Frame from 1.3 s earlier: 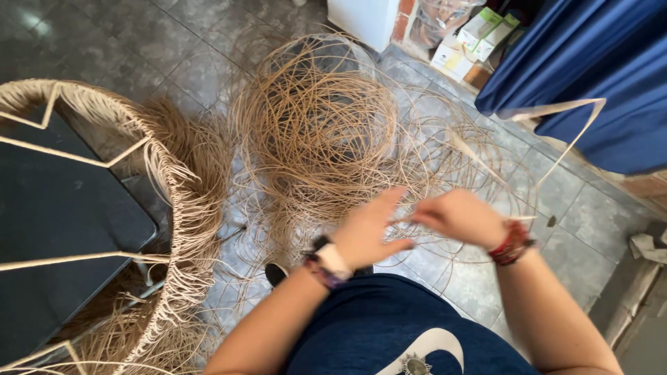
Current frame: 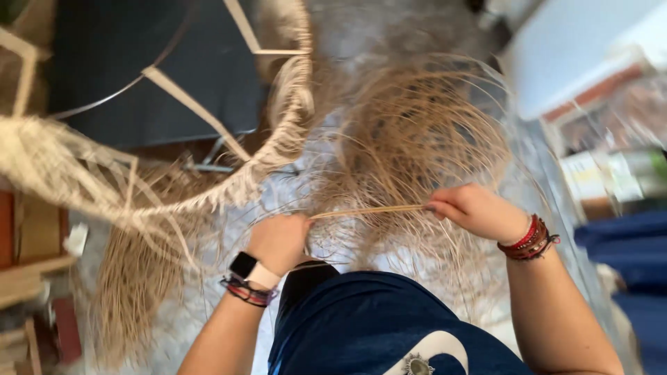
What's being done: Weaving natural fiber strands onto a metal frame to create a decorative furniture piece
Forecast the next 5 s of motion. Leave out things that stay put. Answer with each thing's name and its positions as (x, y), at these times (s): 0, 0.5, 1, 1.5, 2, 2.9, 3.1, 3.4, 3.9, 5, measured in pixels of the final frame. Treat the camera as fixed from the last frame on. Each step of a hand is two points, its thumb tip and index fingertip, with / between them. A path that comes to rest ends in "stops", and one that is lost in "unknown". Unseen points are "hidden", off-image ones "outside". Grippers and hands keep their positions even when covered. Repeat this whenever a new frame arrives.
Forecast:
long tan fiber strand: (370, 210) (268, 181) (147, 144) (80, 92) (142, 115) (122, 111) (125, 122) (127, 128) (122, 133) (121, 135)
left hand: (318, 229)/(313, 230) (233, 203)/(240, 204) (99, 180)/(106, 169) (139, 140)/(112, 118) (170, 151)/(174, 155) (133, 131)/(129, 128) (132, 149)/(142, 159) (143, 149)/(158, 141) (174, 163)/(181, 161) (157, 179)/(163, 189)
right hand: (429, 209)/(429, 213) (302, 166)/(309, 173) (200, 123)/(205, 124) (112, 83)/(108, 78) (143, 126)/(134, 122) (137, 118)/(128, 121) (131, 124)/(130, 121) (131, 125)/(131, 129) (115, 129)/(116, 134) (130, 135)/(125, 139)

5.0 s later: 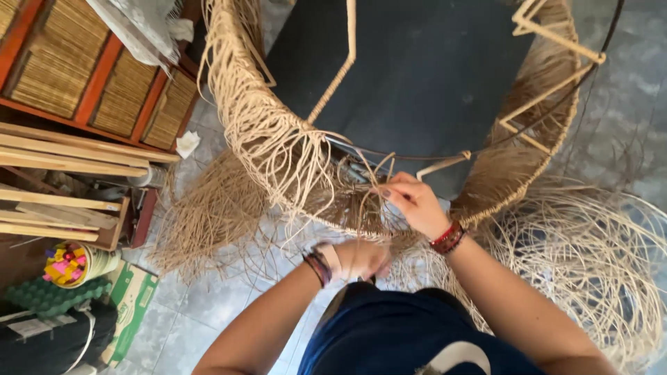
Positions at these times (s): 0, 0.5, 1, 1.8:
long tan fiber strand: (373, 181) (366, 180) stops
left hand: (383, 247)/(386, 265) (378, 224)/(385, 219) (376, 229)/(389, 222) (361, 241)/(363, 245)
right hand: (384, 190)/(376, 188) (377, 192)/(367, 189) (371, 192)/(363, 187) (371, 188)/(358, 182)

